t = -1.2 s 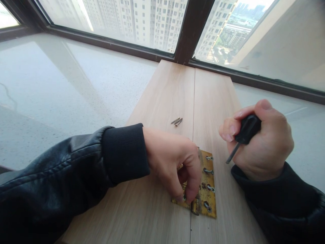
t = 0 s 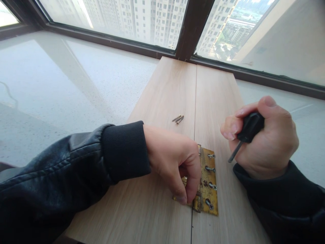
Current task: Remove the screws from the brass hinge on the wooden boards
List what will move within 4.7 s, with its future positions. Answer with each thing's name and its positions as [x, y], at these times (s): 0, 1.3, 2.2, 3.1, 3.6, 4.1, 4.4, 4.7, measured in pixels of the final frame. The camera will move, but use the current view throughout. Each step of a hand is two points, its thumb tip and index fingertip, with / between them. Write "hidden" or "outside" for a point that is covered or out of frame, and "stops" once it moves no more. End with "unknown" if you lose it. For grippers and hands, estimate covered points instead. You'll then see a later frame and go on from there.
left hand: [184, 207]/[188, 204] [187, 209]/[187, 203] [188, 210]/[186, 193] [194, 188]/[173, 184] [192, 186]/[171, 182] [194, 200]/[167, 176] [187, 191]/[166, 176] [185, 186]/[166, 179]
right hand: [268, 97]/[240, 116] [262, 96]/[239, 116] [264, 95]/[238, 117] [265, 99]/[237, 119] [265, 100]/[239, 119] [262, 100]/[238, 119] [266, 99]/[239, 118] [264, 101]/[238, 119]

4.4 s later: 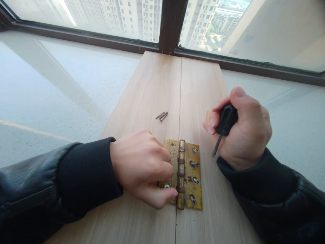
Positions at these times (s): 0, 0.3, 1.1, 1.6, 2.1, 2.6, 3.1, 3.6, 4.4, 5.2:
left hand: [171, 188]/[150, 175] [169, 183]/[151, 177] [175, 197]/[144, 176] [169, 194]/[172, 194] [168, 197]/[160, 200] [162, 193]/[170, 197] [166, 199]/[161, 206] [174, 203]/[171, 205] [163, 190]/[159, 201] [171, 202]/[171, 200]

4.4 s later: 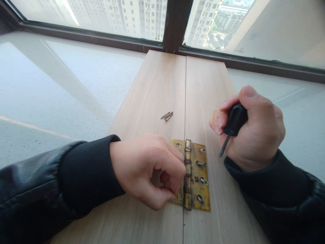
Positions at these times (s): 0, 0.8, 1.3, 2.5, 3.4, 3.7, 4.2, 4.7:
left hand: [170, 191]/[167, 201] [179, 203]/[179, 201] [178, 204]/[174, 202] [183, 209]/[181, 199] [177, 197]/[184, 208] [177, 201]/[179, 205] [178, 204]/[174, 198] [178, 204]/[157, 194]

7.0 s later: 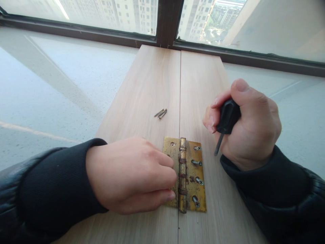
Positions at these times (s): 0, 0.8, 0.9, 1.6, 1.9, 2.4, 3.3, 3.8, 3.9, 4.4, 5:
black-handled screwdriver: [227, 121] [230, 123] [231, 123] [233, 122] [254, 129] [254, 131] hidden hidden hidden [247, 144] hidden
brass-colored cross-head screw: hidden [161, 103] [163, 101] [156, 112] stops
left hand: [171, 192]/[151, 195] [158, 103]/[152, 107] [160, 101]/[155, 104] [161, 106]/[159, 108] [162, 103]/[159, 107] stops
right hand: [237, 81]/[213, 107] [243, 78]/[217, 107] [242, 78]/[217, 107] [252, 80]/[227, 113] [296, 72]/[261, 118] unknown

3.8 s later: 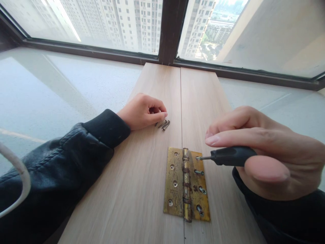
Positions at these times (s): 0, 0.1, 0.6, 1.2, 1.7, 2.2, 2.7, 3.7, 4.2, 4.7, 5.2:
black-handled screwdriver: [230, 156] [229, 152] [239, 156] [236, 157] [239, 162] [239, 151] [251, 165] [240, 158] [263, 169] [247, 145] [239, 151]
right hand: [246, 171]/[209, 142] [228, 170]/[211, 139] [275, 154]/[238, 144] [266, 161]/[223, 158] [278, 174]/[231, 151] unknown

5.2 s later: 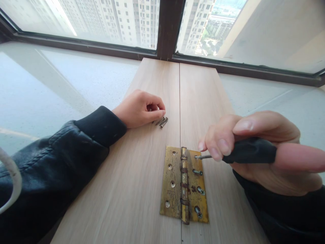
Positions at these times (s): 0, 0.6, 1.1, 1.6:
black-handled screwdriver: [241, 151] [243, 155] [241, 155] [248, 147]

